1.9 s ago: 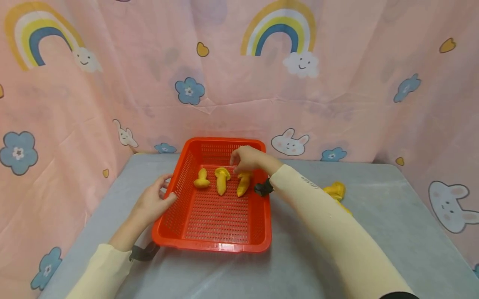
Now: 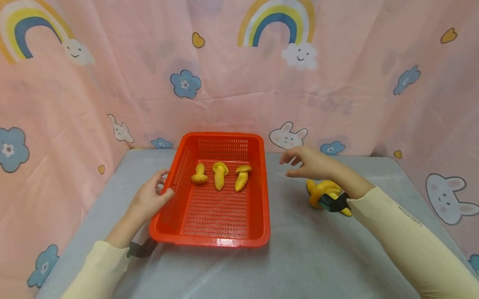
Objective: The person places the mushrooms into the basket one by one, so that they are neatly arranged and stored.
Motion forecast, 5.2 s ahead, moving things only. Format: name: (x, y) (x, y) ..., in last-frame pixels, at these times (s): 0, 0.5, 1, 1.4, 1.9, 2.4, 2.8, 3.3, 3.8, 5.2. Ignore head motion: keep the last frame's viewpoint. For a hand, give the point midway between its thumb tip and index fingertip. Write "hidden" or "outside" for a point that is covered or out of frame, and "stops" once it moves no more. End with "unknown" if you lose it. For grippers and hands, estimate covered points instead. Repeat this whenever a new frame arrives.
stout yellow mushroom with round cap: (314, 195) (314, 195) (314, 195) (312, 195) (313, 195) (313, 194) (314, 192) (308, 189) (300, 181) (253, 173)
right hand: (289, 170) (309, 183) (316, 192) (319, 195) (321, 197) (321, 197) (319, 196) (315, 192) (307, 186) (261, 176)

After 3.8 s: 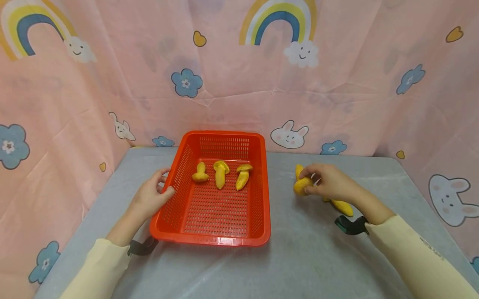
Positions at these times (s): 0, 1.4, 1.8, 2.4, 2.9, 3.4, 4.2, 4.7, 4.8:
stout yellow mushroom with round cap: (302, 181) (256, 171) (243, 173) (225, 177) (206, 187) (196, 193) (194, 204) stops
right hand: (308, 186) (262, 175) (251, 177) (234, 181) (213, 190) (203, 195) (200, 205) (200, 209) (200, 209)

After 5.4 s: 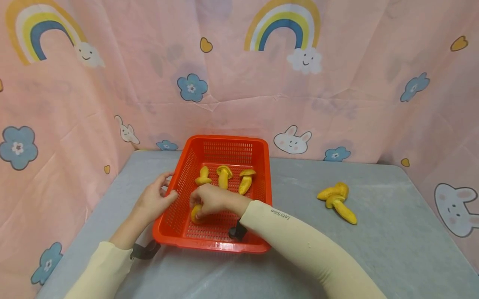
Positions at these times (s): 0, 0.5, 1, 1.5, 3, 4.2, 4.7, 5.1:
right hand: (203, 213) (202, 214) (204, 214) (204, 214) (210, 200) (245, 178) (265, 175) (283, 173)

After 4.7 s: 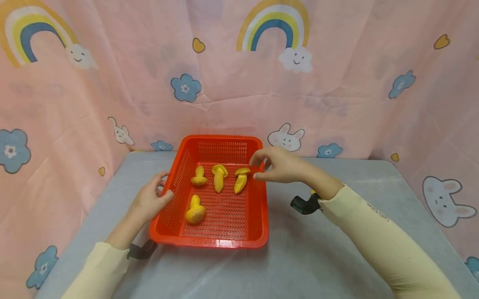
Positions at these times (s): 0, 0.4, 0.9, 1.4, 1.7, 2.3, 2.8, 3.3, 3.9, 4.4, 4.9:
long-stemmed yellow mushroom: (334, 204) (334, 204) (334, 204) (334, 204) (334, 204) (334, 204) (335, 203) (331, 203) (326, 199) (317, 191) (303, 184)
right hand: (260, 172) (277, 170) (299, 172) (314, 180) (324, 186) (330, 194) (330, 194) (329, 193) (326, 187) (319, 180) (307, 173)

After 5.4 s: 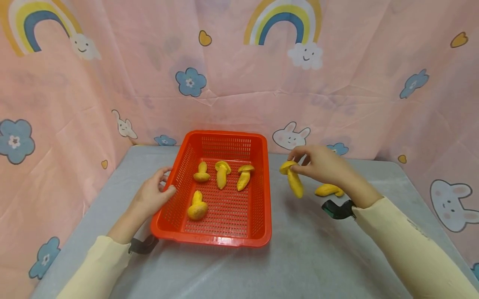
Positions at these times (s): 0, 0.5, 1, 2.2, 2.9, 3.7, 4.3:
long-stemmed yellow mushroom: (293, 179) (274, 176) (252, 179) (218, 192) (218, 200) (219, 206) (219, 206)
right hand: (296, 166) (277, 164) (256, 165) (226, 179) (226, 187) (227, 192) (227, 193)

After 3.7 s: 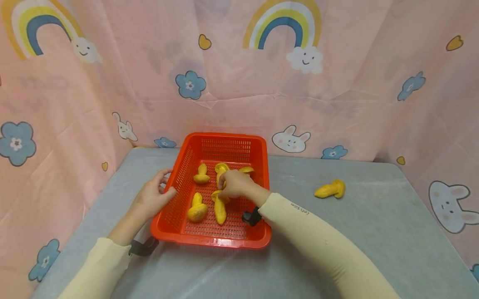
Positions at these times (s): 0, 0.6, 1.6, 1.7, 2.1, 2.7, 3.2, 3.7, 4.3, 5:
right hand: (227, 193) (227, 194) (224, 191) (223, 189) (224, 181) (242, 169) (265, 166) (292, 166) (313, 168) (333, 171)

